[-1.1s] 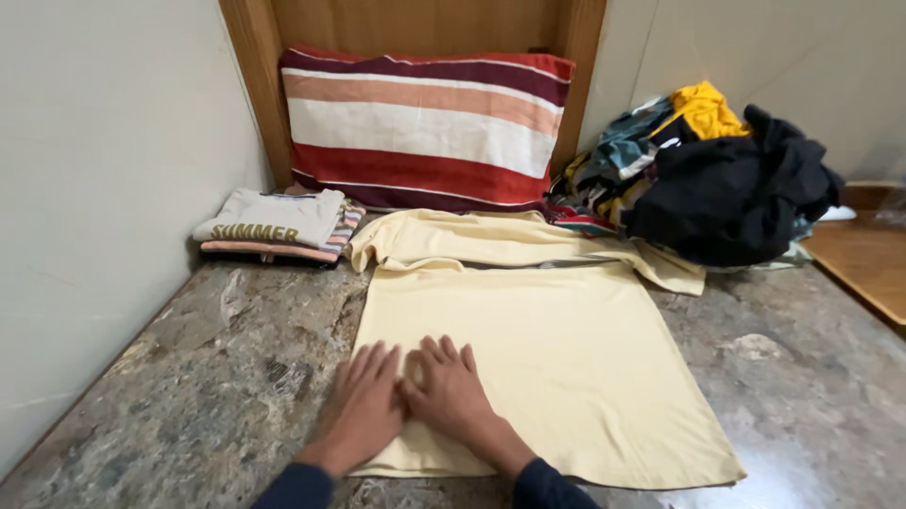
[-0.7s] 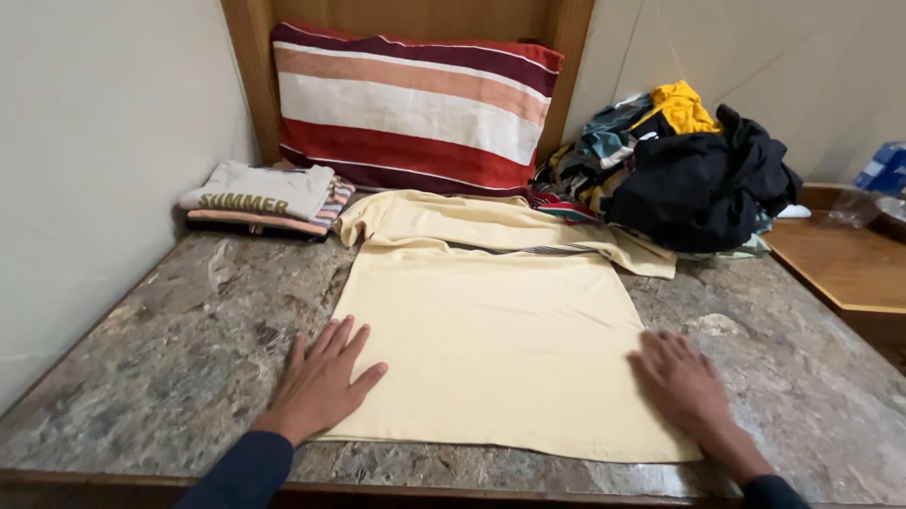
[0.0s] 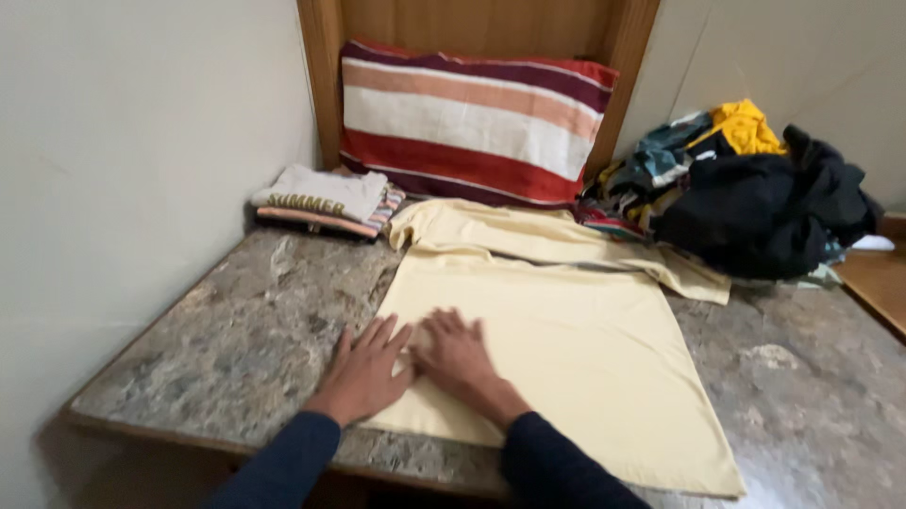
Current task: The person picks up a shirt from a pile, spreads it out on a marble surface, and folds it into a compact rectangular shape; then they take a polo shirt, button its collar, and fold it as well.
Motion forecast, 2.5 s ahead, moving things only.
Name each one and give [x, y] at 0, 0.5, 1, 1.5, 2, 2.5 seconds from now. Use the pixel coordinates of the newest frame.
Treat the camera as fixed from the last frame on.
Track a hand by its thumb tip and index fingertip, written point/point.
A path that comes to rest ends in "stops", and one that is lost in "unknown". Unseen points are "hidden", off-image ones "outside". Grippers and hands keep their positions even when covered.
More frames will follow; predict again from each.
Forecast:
left hand: [409, 374]/[399, 332] [412, 368]/[397, 328] [416, 372]/[402, 330] [418, 364]/[403, 324] [415, 416]/[418, 387] [363, 443]/[391, 405]
right hand: [414, 345]/[425, 321] [648, 350]/[668, 332] [509, 403]/[533, 369] [644, 401]/[663, 376] [638, 446]/[643, 419] [634, 492]/[633, 449]

